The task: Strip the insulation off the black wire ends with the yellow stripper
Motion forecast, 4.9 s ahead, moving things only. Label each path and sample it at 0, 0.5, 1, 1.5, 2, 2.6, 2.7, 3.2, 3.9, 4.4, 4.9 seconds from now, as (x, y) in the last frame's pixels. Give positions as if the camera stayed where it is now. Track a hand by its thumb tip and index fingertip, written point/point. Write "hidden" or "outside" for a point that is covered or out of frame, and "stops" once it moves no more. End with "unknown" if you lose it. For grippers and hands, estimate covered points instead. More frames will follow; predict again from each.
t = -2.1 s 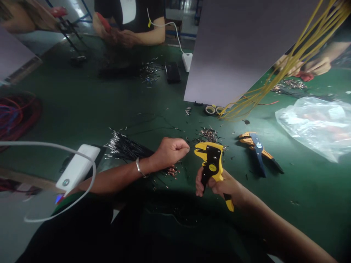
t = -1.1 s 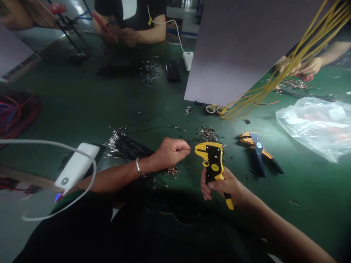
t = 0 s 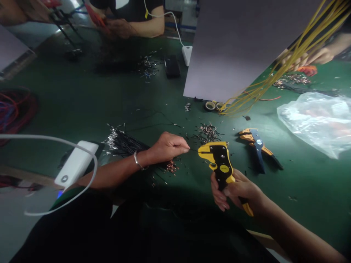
yellow and black wire stripper: (224, 169) (223, 166) (224, 165) (241, 157) (216, 162) (214, 162) (213, 164) (215, 165) (213, 169) (214, 166) (214, 162)
thin black wire: (190, 148) (189, 146) (190, 148) (186, 141) (186, 141) (187, 145) (187, 146) (187, 147) (187, 146) (187, 144) (186, 142)
left hand: (189, 150)/(187, 153) (188, 147)/(186, 150) (188, 149)/(187, 153) (186, 143)/(184, 147) (184, 142)/(184, 145) (185, 146)/(184, 147) (185, 146)/(184, 147) (185, 148)/(185, 149) (185, 147)/(185, 148) (184, 145)/(184, 146) (185, 145)/(184, 145)
right hand: (226, 195)/(219, 188) (228, 194)/(220, 186) (226, 189)/(219, 182) (242, 178)/(234, 168) (219, 186)/(207, 176) (218, 188)/(204, 178) (217, 189)/(204, 180) (210, 186)/(207, 182) (212, 189)/(209, 185) (214, 190)/(211, 182) (216, 188)/(211, 180)

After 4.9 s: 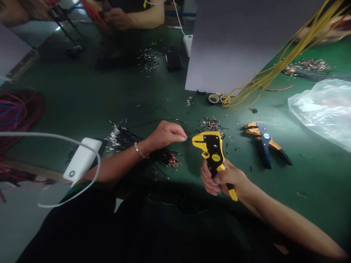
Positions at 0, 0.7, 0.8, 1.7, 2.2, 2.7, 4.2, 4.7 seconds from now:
yellow and black wire stripper: (216, 158) (218, 151) (219, 158) (219, 145) (226, 156) (222, 145) (199, 171) (205, 164)
thin black wire: (188, 137) (188, 137) (189, 138) (189, 136) (190, 140) (187, 133) stops
left hand: (186, 140)/(185, 141) (187, 140)/(185, 141) (187, 140)/(185, 141) (187, 139)/(185, 140) (189, 142)/(187, 144) (185, 135)/(183, 137) (183, 133)/(181, 135) (184, 132)/(180, 134)
right hand: (218, 183)/(213, 176) (223, 180)/(216, 171) (225, 182)/(216, 173) (227, 176)/(217, 167) (236, 184)/(223, 176) (232, 171)/(219, 165) (209, 176)/(205, 166) (205, 173)/(203, 164)

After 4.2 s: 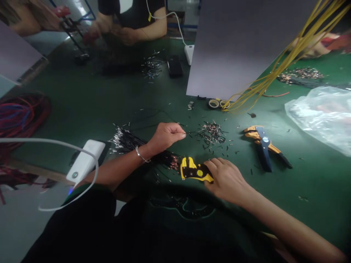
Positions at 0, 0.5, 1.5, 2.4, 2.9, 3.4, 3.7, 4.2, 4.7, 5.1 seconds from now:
yellow and black wire stripper: (201, 173) (207, 166) (213, 149) (208, 146) (206, 142) (201, 146) (200, 151) stops
thin black wire: (186, 134) (187, 133) (188, 135) (187, 136) (189, 140) (192, 143) (184, 141) (181, 144) (185, 145) (185, 146)
left hand: (185, 136)/(183, 138) (186, 135)/(182, 136) (186, 136)/(183, 138) (186, 136)/(182, 139) (186, 142)/(186, 145) (190, 144)/(191, 147) (195, 144)/(191, 145) (193, 149)/(190, 151) (197, 154)/(196, 152) (198, 155)/(197, 153)
right hand: (210, 178)/(206, 169) (207, 175)/(205, 166) (209, 158)/(203, 151) (203, 155)/(198, 151) (202, 151)/(196, 148) (197, 156)/(198, 146) (199, 159)/(198, 146) (200, 158)/(200, 145) (203, 159)/(201, 146) (202, 159)/(200, 149)

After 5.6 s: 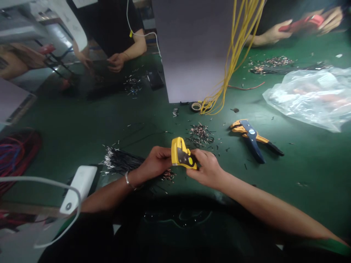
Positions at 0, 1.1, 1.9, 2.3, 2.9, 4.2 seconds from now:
yellow and black wire stripper: (189, 159) (196, 152) (204, 142) (212, 152) (207, 154) (188, 157)
thin black wire: (171, 156) (179, 152) (181, 158) (178, 152) (177, 150) (170, 157)
left hand: (184, 165)/(184, 165) (179, 155)/(180, 156) (180, 160)/(182, 162) (177, 154)/(178, 156) (176, 153)/(176, 156) (181, 162)/(178, 166)
right hand: (191, 166)/(188, 159) (194, 163)/(190, 152) (201, 160)/(190, 148) (203, 167)/(199, 157) (197, 175)/(194, 158) (192, 167)/(187, 150)

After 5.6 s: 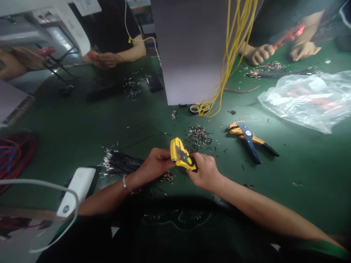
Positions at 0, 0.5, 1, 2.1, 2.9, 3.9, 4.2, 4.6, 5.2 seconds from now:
yellow and black wire stripper: (188, 160) (191, 151) (198, 149) (204, 169) (207, 171) (207, 172) (208, 173) (208, 171) (207, 166)
thin black wire: (172, 159) (179, 153) (174, 146) (179, 158) stops
left hand: (183, 163)/(180, 167) (180, 155)/(179, 155) (172, 147)/(173, 149) (177, 161)/(179, 162) (178, 161)/(179, 162) (178, 162)/(180, 163) (179, 163)/(182, 164) (178, 162)/(178, 164) (179, 159)/(178, 163)
right hand: (190, 167)/(189, 162) (191, 159)/(193, 160) (195, 165)/(191, 157) (206, 193)/(198, 186) (207, 195)/(201, 189) (207, 195)/(203, 191) (206, 195)/(205, 192) (213, 196)/(207, 191) (215, 193)/(206, 188)

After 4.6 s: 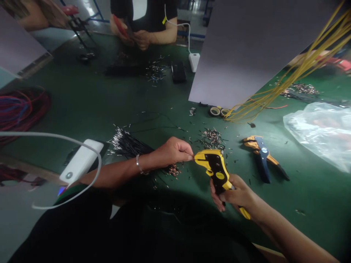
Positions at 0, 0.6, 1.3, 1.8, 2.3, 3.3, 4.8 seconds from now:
yellow and black wire stripper: (220, 175) (221, 170) (223, 171) (224, 169) (222, 166) (218, 162) (216, 170)
thin black wire: (194, 157) (195, 155) (194, 152) (195, 154) (194, 150) (191, 145) (192, 150)
left hand: (192, 159)/(192, 161) (193, 156)/(191, 160) (192, 154)/(190, 157) (193, 156)/(191, 160) (188, 146)/(188, 148) (196, 146)/(187, 148) (189, 151)/(193, 155)
right hand: (221, 201)/(216, 194) (224, 198)/(216, 191) (227, 199)/(217, 189) (229, 197)/(219, 188) unknown

